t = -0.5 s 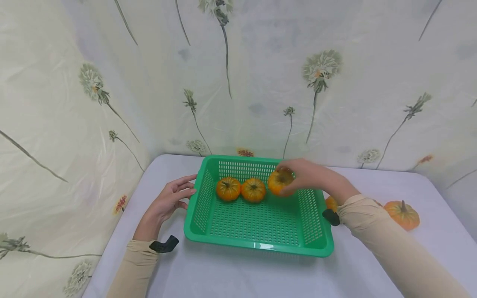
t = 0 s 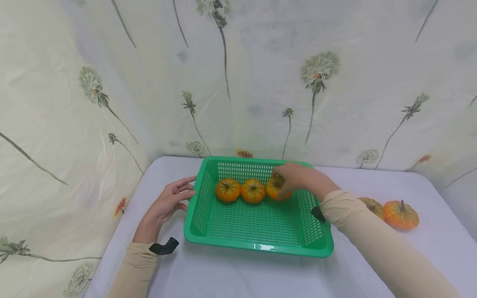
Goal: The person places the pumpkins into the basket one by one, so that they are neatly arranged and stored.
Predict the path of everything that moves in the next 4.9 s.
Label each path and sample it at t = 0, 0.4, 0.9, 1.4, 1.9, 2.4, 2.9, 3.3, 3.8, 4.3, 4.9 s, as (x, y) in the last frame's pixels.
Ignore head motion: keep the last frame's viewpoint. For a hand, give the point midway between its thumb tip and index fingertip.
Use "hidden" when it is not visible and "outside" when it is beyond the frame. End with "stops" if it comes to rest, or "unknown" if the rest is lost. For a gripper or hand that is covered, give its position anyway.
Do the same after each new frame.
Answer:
right hand: (284, 187) (284, 191) (284, 191) (284, 186) (288, 181) (295, 184) (303, 186) (317, 184) (351, 187) (379, 191) (406, 201)

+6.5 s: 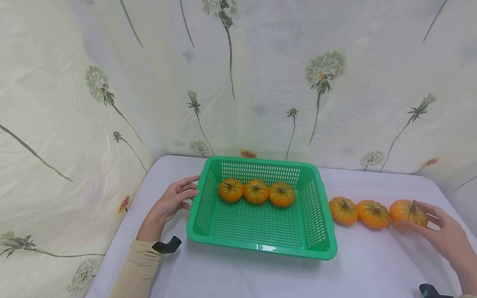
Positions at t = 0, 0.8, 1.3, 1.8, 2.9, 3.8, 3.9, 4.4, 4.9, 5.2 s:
small orange pumpkin: (408, 214) (391, 201) (373, 196) (351, 192) (297, 197) (260, 203) (256, 205) (243, 211) (235, 216) (230, 216)
right hand: (415, 207) (394, 194) (376, 191) (357, 189) (301, 195) (266, 202) (262, 204) (249, 211) (242, 214) (239, 213)

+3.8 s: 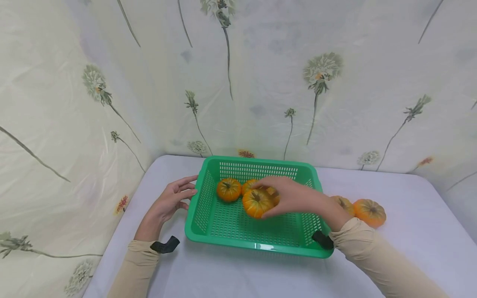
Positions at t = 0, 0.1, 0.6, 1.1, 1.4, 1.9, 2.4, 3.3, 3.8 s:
small orange pumpkin: (258, 203) (254, 204) (240, 211) (232, 216) (228, 215) stops
right hand: (264, 202) (260, 204) (247, 210) (240, 213) (237, 213) (235, 212) (239, 209) (253, 199) (266, 197)

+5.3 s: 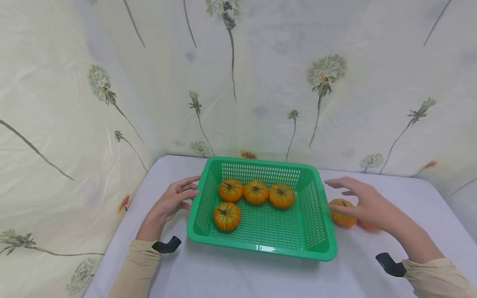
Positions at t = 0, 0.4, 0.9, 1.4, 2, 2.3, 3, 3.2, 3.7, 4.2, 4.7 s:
small orange pumpkin: (371, 219) (371, 219) (371, 219) (371, 219) (372, 215) (373, 215) (373, 215) (372, 213) (369, 206) (356, 201) (340, 198)
right hand: (332, 194) (349, 198) (364, 205) (370, 209) (372, 209) (373, 209) (374, 208) (374, 207) (370, 201) (359, 197) (343, 194)

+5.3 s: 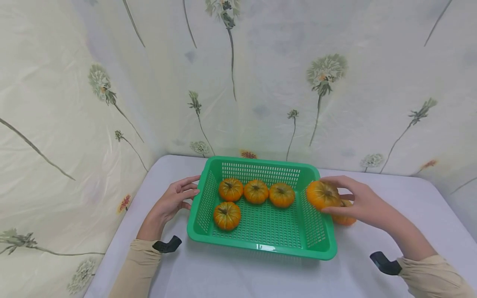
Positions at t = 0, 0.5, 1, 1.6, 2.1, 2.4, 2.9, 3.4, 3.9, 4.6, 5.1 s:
small orange pumpkin: (323, 195) (312, 195) (305, 196) (291, 199) (274, 203) (265, 206) (255, 214) stops
right hand: (327, 194) (315, 194) (308, 194) (293, 199) (279, 203) (271, 205) (262, 212) (260, 216) (261, 215) (267, 206) (277, 200)

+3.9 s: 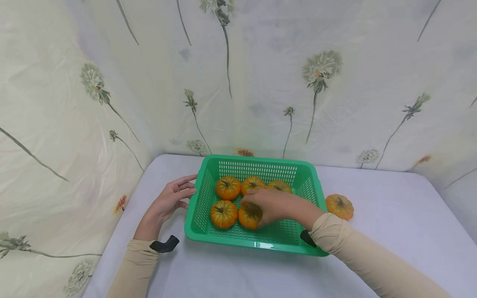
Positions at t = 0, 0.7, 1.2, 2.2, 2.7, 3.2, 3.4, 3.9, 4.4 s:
right hand: (259, 213) (265, 204) (274, 198) (301, 194) (314, 193) (330, 193) (336, 194) (342, 202) (342, 203)

